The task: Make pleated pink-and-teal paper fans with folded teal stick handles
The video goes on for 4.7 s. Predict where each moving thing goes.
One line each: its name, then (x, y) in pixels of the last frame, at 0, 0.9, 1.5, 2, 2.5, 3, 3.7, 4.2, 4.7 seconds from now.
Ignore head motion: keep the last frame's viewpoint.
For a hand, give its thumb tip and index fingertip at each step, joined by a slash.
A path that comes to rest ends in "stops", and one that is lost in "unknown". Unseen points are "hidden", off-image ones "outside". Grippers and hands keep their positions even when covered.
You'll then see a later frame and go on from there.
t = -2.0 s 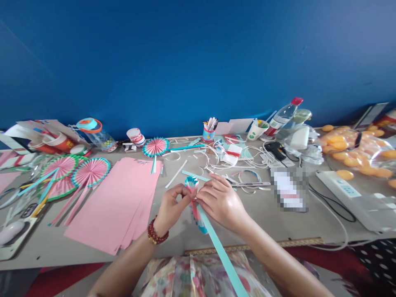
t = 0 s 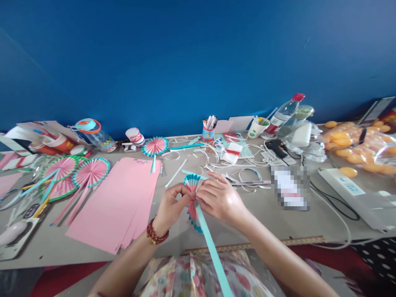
pleated pink-and-teal paper fan with teal handle: (196, 204) (197, 204) (197, 203) (197, 203) (198, 203) (198, 203) (188, 202) (172, 199) (170, 200)
left hand: (193, 192)/(190, 200) (193, 193)/(191, 200) (193, 194)/(192, 201) (194, 194)/(193, 201) (195, 195)/(192, 203) (195, 194)/(193, 202) (186, 191)/(185, 197) (168, 188)/(169, 193) (168, 189)/(170, 195)
right hand: (200, 195)/(198, 199) (201, 196)/(198, 199) (200, 196)/(199, 199) (201, 197)/(199, 199) (203, 197)/(201, 199) (202, 196)/(202, 200) (235, 168)/(233, 170) (205, 175)/(204, 175) (194, 172)/(190, 171)

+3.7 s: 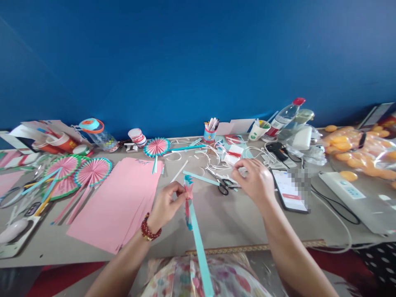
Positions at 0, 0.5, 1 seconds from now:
pleated pink-and-teal paper fan with teal handle: (189, 203) (174, 200) (172, 200)
left hand: (188, 192)/(186, 198) (170, 188)/(171, 193) (170, 190)/(172, 195)
right hand: (236, 169)/(235, 172) (206, 176)/(205, 176) (195, 173)/(192, 173)

